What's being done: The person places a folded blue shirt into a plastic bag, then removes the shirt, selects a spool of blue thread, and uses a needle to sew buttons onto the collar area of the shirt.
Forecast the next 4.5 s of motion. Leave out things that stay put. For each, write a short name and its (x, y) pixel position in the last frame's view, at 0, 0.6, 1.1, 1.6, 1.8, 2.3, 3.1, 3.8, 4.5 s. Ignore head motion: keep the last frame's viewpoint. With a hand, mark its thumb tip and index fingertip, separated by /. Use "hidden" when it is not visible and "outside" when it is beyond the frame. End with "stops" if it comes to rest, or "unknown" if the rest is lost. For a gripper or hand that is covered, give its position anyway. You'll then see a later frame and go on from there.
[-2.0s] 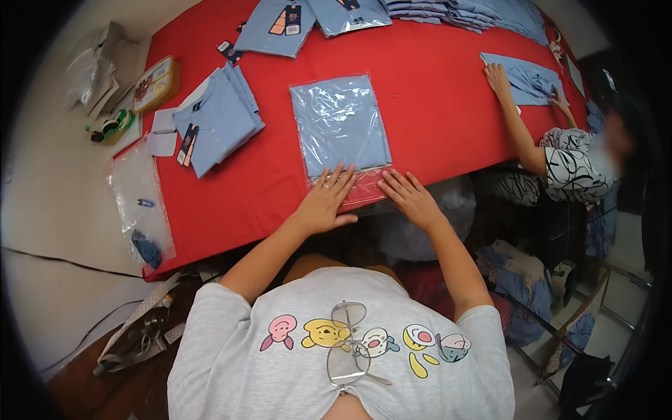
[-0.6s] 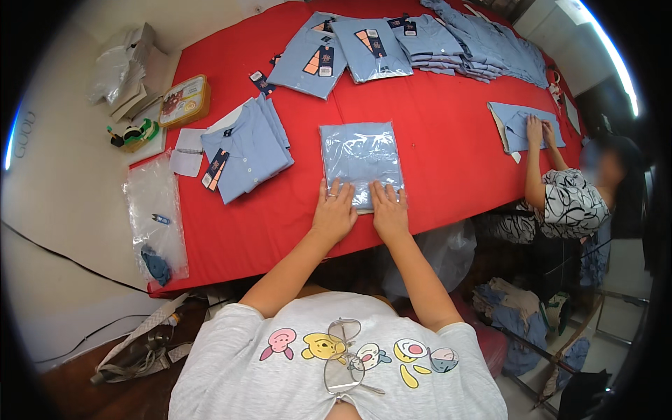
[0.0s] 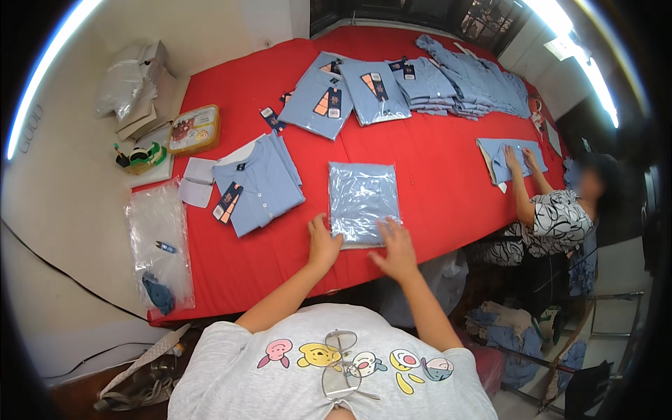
folded blue shirt in clear packaging: (363, 203) (374, 194) (357, 73) (316, 73) stops
folded blue shirt with tags: (257, 187) (257, 187) (257, 187) (257, 187) (257, 187) (257, 187) (257, 187) (274, 204) (335, 259)
clear plastic bag: hidden hidden hidden hidden hidden (152, 267) (346, 259) (324, 259) (390, 302)
left hand: (338, 234)/(323, 215) (358, 208)/(359, 215) (292, 218)/(298, 221) (227, 243)/(232, 243) (186, 245)/(180, 242) (136, 247)/(132, 249) (245, 236)/(252, 236) (263, 240)/(254, 230) (317, 302)/(292, 282)
right hand: (374, 253)/(382, 221) (381, 234)/(373, 212) (389, 82)/(388, 81) (321, 196)/(318, 193) (323, 212)/(320, 212) (320, 227)/(316, 226) (343, 235)/(355, 241) (319, 219)/(327, 229) (405, 295)/(403, 300)

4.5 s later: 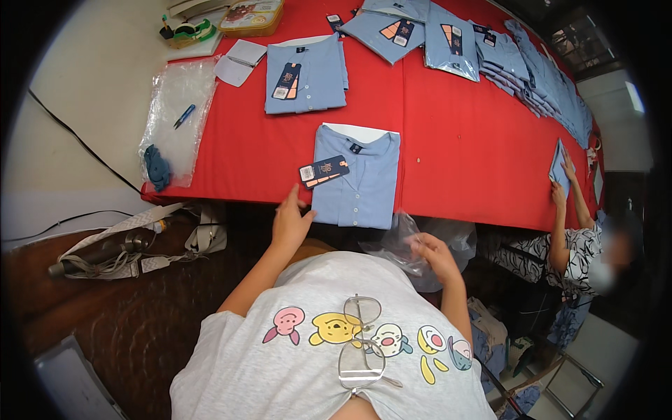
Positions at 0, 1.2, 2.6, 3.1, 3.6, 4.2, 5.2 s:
clear plastic bag: (395, 244) (364, 142) (459, 213) (423, 226) (437, 214) (447, 214) (393, 262)
left hand: (320, 214)/(302, 185) (315, 99)/(323, 89) (453, 198)/(451, 211) (428, 230)/(431, 225) (426, 210)/(426, 210) (398, 190)/(405, 153) (375, 260)/(378, 269)
right hand: (413, 242)/(408, 247) (430, 208)/(421, 198) (482, 226)/(496, 214) (450, 212)/(451, 213) (488, 225)/(494, 219) (494, 229)/(491, 231) (413, 294)/(407, 275)

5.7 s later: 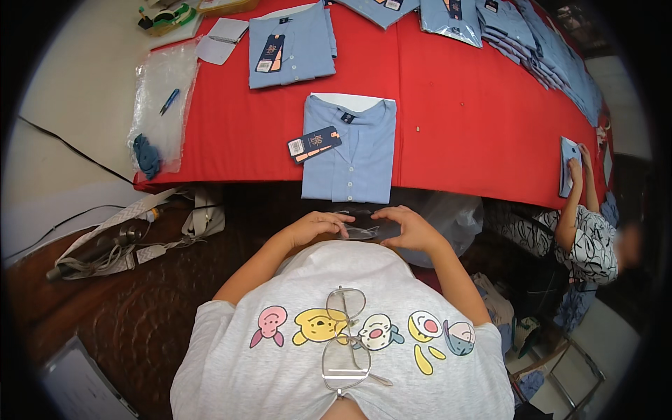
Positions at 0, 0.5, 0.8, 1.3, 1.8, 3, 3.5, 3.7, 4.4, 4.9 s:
folded blue shirt with tags: (349, 149) (349, 149) (349, 149) (345, 148) (347, 148) (348, 145) (346, 143) (346, 143) (349, 140) (405, 77)
clear plastic bag: (359, 228) (360, 218) (348, 211) (340, 200) (343, 197) (345, 179) (346, 164) (346, 163) (349, 146) (393, 98)
left hand: (337, 230)/(345, 236) (330, 214)/(332, 212) (306, 201)/(306, 200) (295, 164)/(294, 163) (311, 144)/(311, 130) (317, 142)/(311, 140) (315, 142)/(310, 139) (316, 137)/(311, 135) (320, 90)/(312, 86) (351, 90)/(356, 71)
right hand: (384, 239)/(379, 222) (397, 203)/(396, 200) (391, 189)/(391, 185) (385, 178)/(388, 175) (384, 178)/(388, 175) (393, 147)/(395, 145) (393, 141)/(390, 137) (394, 134)/(393, 131) (408, 105)/(409, 103) (438, 109)/(440, 95)

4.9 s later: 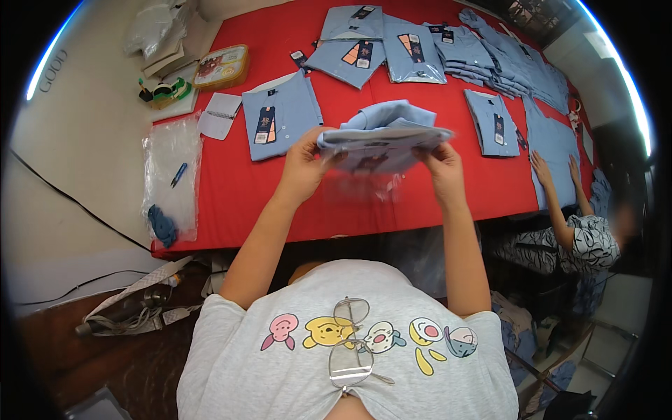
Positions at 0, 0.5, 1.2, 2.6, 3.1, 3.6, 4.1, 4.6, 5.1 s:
folded blue shirt with tags: (382, 139) (374, 168) (371, 167) (371, 157) (368, 170) stops
clear plastic bag: (376, 157) (374, 155) (371, 156) (372, 166) (368, 174) (368, 174) (367, 180) (371, 171) (368, 169)
left hand: (340, 158)/(341, 141) (346, 209)/(355, 197) (361, 212)/(365, 189) (363, 209)/(372, 187) (365, 165)/(369, 142) (365, 170)/(367, 144) (322, 241)/(340, 221) (338, 201)/(339, 199) (333, 175)/(337, 176)
right hand: (415, 158)/(414, 144) (396, 235)/(388, 221) (383, 224)/(382, 214) (389, 229)/(385, 214) (371, 164)/(375, 141) (369, 169)/(375, 143) (403, 249)/(393, 227) (401, 216)/(398, 211) (401, 187)/(403, 194)

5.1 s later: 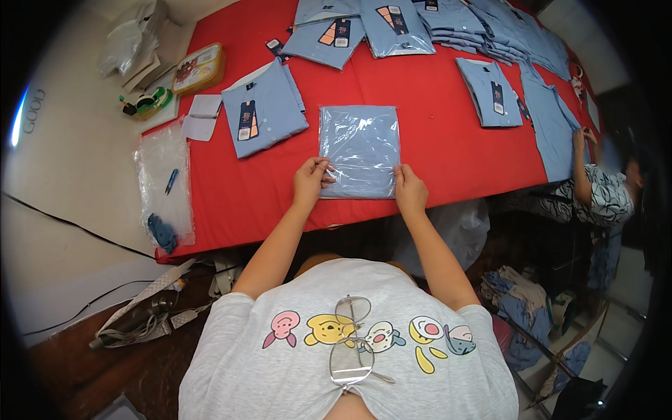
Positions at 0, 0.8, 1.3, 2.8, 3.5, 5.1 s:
folded blue shirt with tags: (359, 151) (363, 152) (363, 152) (363, 151) (364, 148) (413, 97)
clear plastic bag: (359, 151) (361, 151) (362, 151) (363, 150) (364, 148) (413, 97)
left hand: (324, 161)/(329, 161) (327, 154)/(324, 154) (333, 154)/(328, 160) (330, 161)/(335, 148) (343, 196)/(349, 156) (297, 176)/(298, 173)
right hand: (397, 167)/(400, 174) (350, 191)/(344, 167) unknown

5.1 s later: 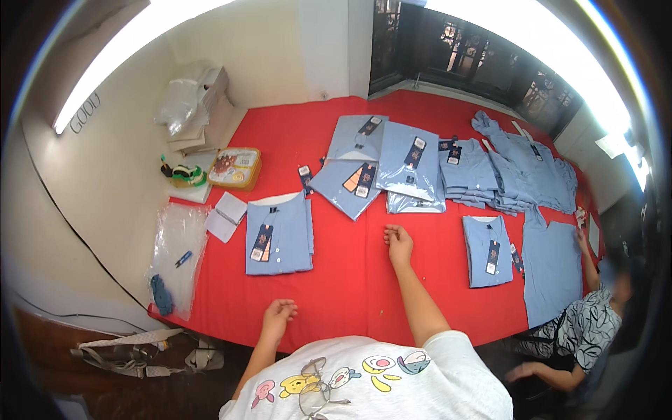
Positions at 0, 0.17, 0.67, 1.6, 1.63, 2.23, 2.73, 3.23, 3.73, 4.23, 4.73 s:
clear plastic bag: hidden hidden hidden (177, 262) (174, 262) (143, 245) (295, 291) (300, 283) (309, 310) (301, 304) (301, 304)
left hand: (291, 305)/(293, 302) (267, 296)/(267, 294) (218, 262)/(211, 256) (197, 279)/(193, 273) (196, 277)/(193, 273) (163, 256)/(169, 254) (252, 309)/(256, 305) (263, 260)/(264, 263) (253, 265)/(249, 261) (257, 249)/(257, 236) (247, 237)/(248, 223)
right hand: (389, 227)/(388, 222) (383, 257)/(379, 252) (375, 285)/(373, 282) (373, 280)/(373, 277) (373, 280)/(373, 277) (294, 280)/(297, 273) (328, 278)/(325, 273) (318, 250)/(326, 248) (324, 286)/(326, 282) (312, 279)/(321, 268) (320, 266)/(327, 254)

